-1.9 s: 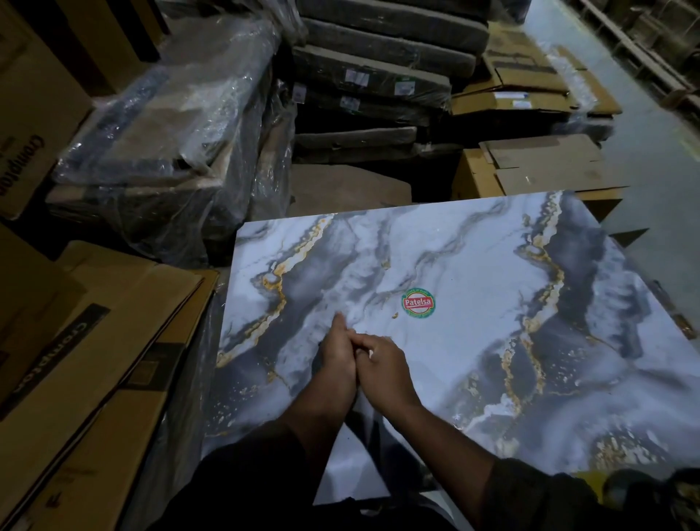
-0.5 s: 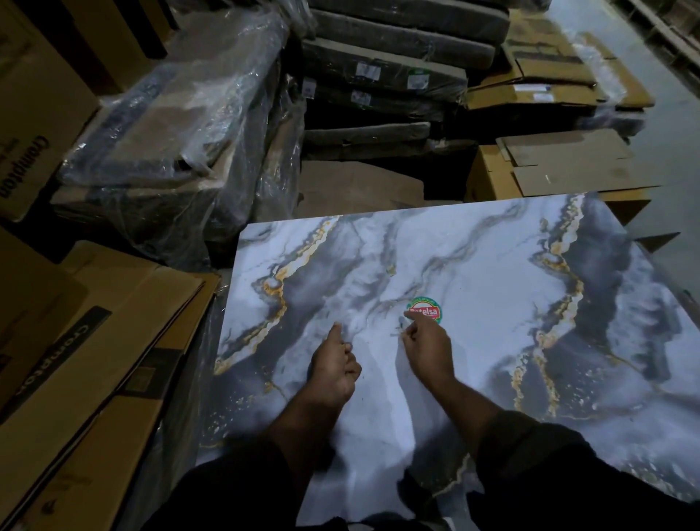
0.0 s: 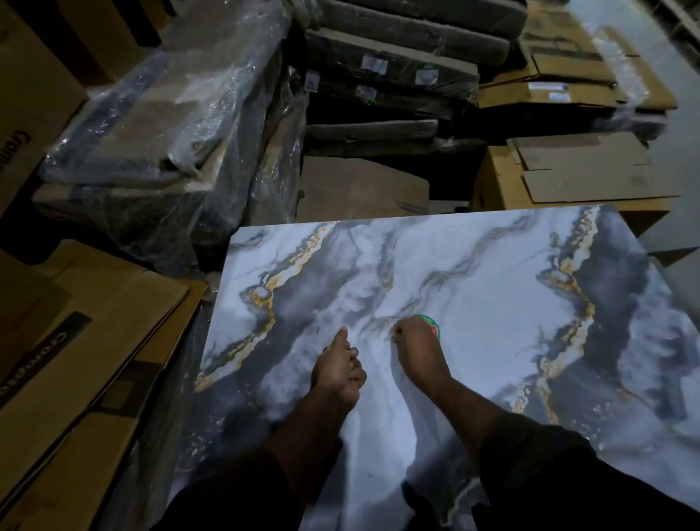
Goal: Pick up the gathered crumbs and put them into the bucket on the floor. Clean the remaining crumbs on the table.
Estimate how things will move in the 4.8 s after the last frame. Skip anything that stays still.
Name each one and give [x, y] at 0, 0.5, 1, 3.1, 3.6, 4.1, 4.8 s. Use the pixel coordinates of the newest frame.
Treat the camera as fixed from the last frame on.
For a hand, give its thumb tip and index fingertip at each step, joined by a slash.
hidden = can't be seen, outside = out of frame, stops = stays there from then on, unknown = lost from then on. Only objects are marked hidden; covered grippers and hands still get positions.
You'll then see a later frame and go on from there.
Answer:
handful of crumbs: hidden hidden [369, 379] outside hidden hidden hidden
left hand: [348, 331]/[345, 351] [348, 324]/[348, 339] [353, 335]/[360, 376] outside unknown
right hand: [402, 338]/[397, 338] [395, 297]/[389, 299] [372, 395]/[372, 393] outside unknown

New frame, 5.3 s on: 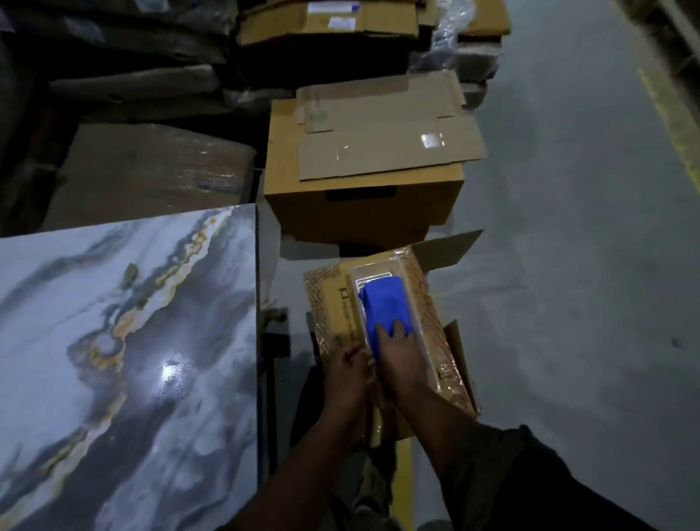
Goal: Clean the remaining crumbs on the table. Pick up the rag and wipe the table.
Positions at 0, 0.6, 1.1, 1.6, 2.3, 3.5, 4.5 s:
blue rag: [386, 309] [359, 284] outside outside outside outside outside
left hand: [365, 354]/[372, 348] [307, 355]/[322, 358] outside unknown
right hand: [377, 360]/[380, 324] [359, 346]/[358, 327] outside unknown

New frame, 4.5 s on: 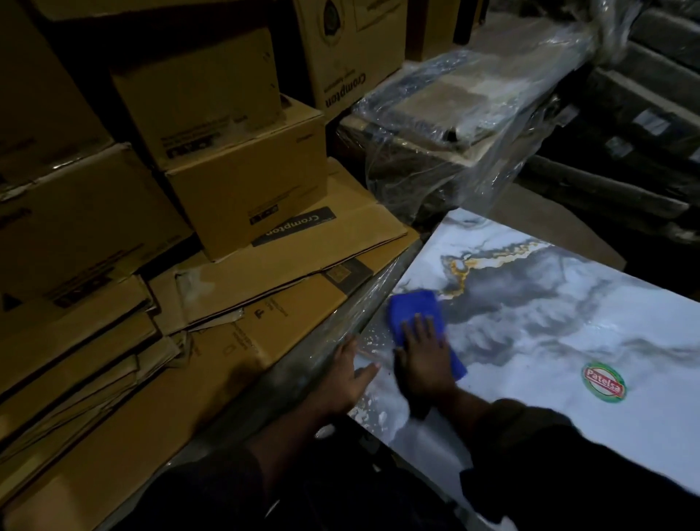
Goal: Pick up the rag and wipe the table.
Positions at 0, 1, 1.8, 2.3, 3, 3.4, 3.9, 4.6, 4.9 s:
blue rag: [420, 323] [491, 405] [444, 351] [505, 326] [446, 277] [439, 303] [456, 248] [438, 255] [512, 233]
left hand: [380, 363]/[358, 334] [365, 386]/[360, 350] [403, 352]/[397, 322] [419, 335]/[410, 306] [423, 307]/[407, 292] [444, 289]/[432, 279] [445, 271]/[423, 263] [435, 268]/[421, 263] [434, 269]/[423, 260]
right hand: [398, 350]/[405, 328] [455, 434]/[471, 408] [404, 377]/[430, 360] [465, 343]/[488, 335] [429, 309]/[438, 290] [414, 335]/[419, 308] [437, 271]/[446, 248] [435, 282]/[429, 256] [492, 245]/[505, 235]

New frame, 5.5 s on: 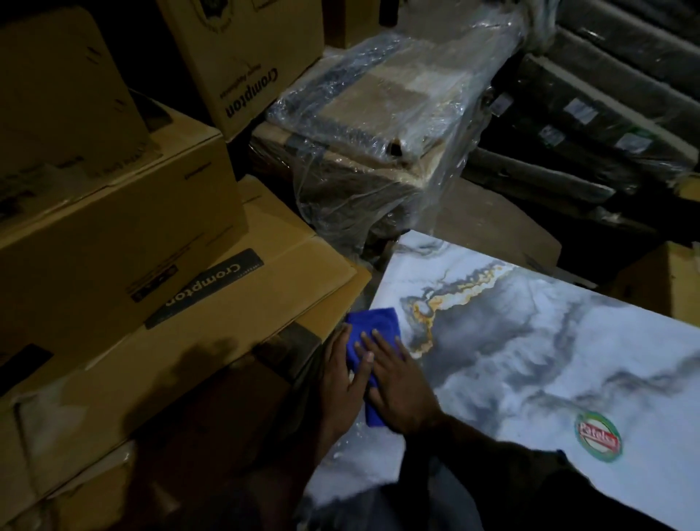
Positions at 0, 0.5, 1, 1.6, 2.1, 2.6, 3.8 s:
blue rag: [372, 342] [333, 472] [409, 508] [456, 517] [403, 496] [487, 472] [526, 403]
left hand: [370, 350]/[350, 327] [341, 438]/[330, 391] [384, 477]/[372, 420] [422, 465]/[416, 413] [404, 435]/[405, 399] [369, 430]/[374, 396] [444, 414]/[424, 372]
right hand: [365, 386]/[358, 345] outside/[300, 476] outside/[390, 501] outside/[442, 514] outside/[376, 500] [452, 515]/[465, 462] [483, 408]/[519, 388]

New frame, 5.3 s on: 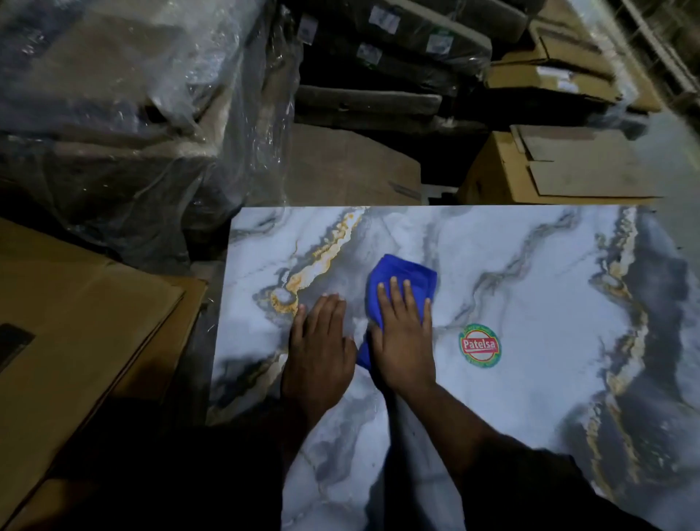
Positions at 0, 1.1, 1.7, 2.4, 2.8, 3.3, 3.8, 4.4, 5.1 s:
blue rag: [398, 291] [442, 285] [339, 235] [468, 469] outside [510, 381] [586, 442] [472, 464] [548, 483]
left hand: [345, 336]/[337, 302] [344, 339]/[335, 301] [345, 331]/[326, 293] [358, 342]/[350, 311] [442, 436]/[435, 391] [438, 427]/[435, 382] [434, 432]/[431, 386] [432, 430]/[426, 379] [425, 393]/[421, 377]
right hand: [377, 324]/[384, 287] [412, 311]/[433, 282] [326, 271]/[329, 238] [420, 493]/[462, 456] outside [464, 393]/[502, 371] [535, 440]/[580, 431] [457, 529]/[461, 463] [515, 502]/[529, 495]

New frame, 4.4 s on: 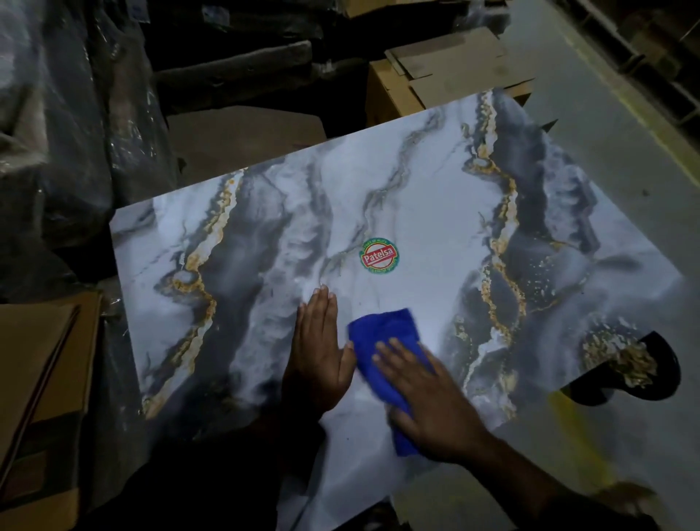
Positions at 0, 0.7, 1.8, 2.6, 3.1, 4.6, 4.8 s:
blue rag: [388, 353] [454, 343] [432, 241] [419, 188] [297, 171] [504, 355] [505, 324]
left hand: [345, 338]/[329, 298] [336, 312]/[332, 301] [332, 245]/[323, 225] [335, 249]/[316, 219] [327, 244]/[322, 229] [431, 292]/[414, 261] [428, 290]/[415, 259]
right hand: [390, 407]/[377, 354] [430, 367]/[445, 359] [412, 260]/[428, 233] [393, 199]/[417, 182] [292, 196]/[285, 166] [467, 362]/[512, 345] [467, 329]/[511, 312]

